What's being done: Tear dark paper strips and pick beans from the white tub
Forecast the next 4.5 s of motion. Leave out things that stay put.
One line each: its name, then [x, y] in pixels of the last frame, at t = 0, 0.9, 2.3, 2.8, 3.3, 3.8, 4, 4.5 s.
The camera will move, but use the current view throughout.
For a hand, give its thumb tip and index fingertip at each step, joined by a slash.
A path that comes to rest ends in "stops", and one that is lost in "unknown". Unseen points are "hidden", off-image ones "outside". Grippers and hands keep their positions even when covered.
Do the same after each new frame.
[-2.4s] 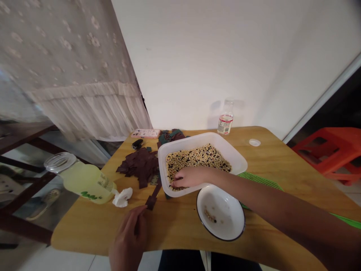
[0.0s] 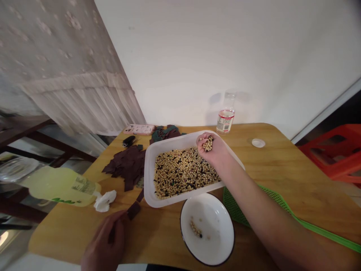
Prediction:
handful of yellow and black beans: [208, 144] [207, 146] [217, 133] [216, 132] [216, 131] [215, 131] [215, 131] [213, 134]
right hand: [206, 126]/[201, 128] [207, 131]/[214, 138] [218, 109]/[220, 129] [218, 108]/[218, 129] [218, 109]/[215, 127] [216, 111]/[215, 127] [215, 111]/[214, 128] [212, 114]/[210, 127]

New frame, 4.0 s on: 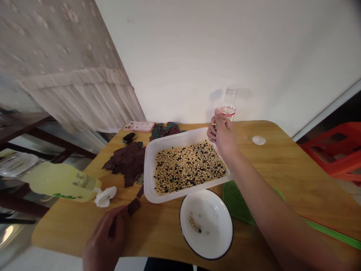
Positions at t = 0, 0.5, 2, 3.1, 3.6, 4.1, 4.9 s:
right hand: [216, 107]/[214, 124] [212, 110]/[210, 124] [206, 112]/[201, 125] [198, 149]/[199, 145] [199, 153]/[201, 148] [193, 158]/[195, 153] [163, 163]/[166, 156]

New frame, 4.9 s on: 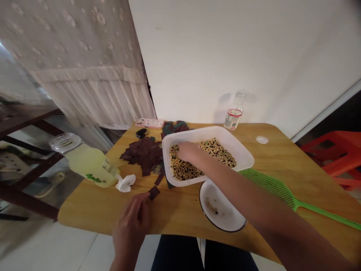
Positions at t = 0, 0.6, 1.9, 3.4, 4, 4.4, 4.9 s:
handful of yellow and black beans: hidden hidden hidden [186, 165] [212, 141] [215, 138] [220, 131]
right hand: [178, 155]/[180, 150] [178, 168]/[177, 165] [209, 159]/[210, 154] [173, 157]/[177, 162] [199, 130]/[207, 138] [201, 128]/[211, 136] [210, 116]/[219, 128]

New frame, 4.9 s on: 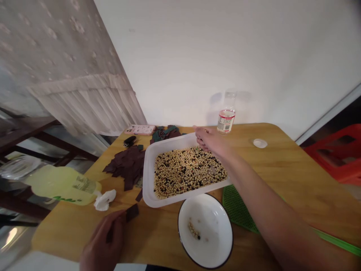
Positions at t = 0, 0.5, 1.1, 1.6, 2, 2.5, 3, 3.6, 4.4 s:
right hand: [191, 125]/[202, 138] [197, 121]/[208, 132] [199, 127]/[210, 136] [197, 118]/[202, 134] [213, 103]/[217, 125] [209, 107]/[214, 127] [202, 113]/[209, 131] [198, 123]/[205, 137] [191, 134]/[200, 145]

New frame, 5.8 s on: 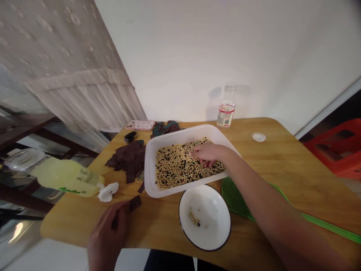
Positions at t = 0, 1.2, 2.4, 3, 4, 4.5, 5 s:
handful of yellow and black beans: hidden hidden hidden hidden [206, 152] [204, 143] [203, 144]
right hand: [186, 157]/[195, 161] [177, 159]/[177, 154] [174, 170]/[190, 176] [151, 177]/[163, 179] [192, 147]/[193, 148] [194, 124]/[197, 136] [192, 128]/[199, 138]

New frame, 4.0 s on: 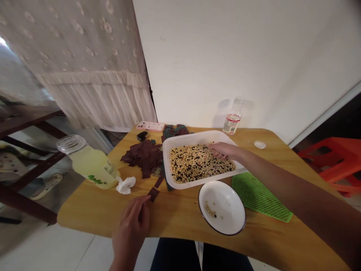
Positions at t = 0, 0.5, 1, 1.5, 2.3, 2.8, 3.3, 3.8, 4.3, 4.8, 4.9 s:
handful of yellow and black beans: [217, 153] [219, 144] [218, 144] [216, 144] stops
right hand: [205, 148]/[204, 149] [210, 127]/[213, 137] [210, 130]/[215, 139] [209, 132]/[213, 140] [207, 133]/[213, 141] stops

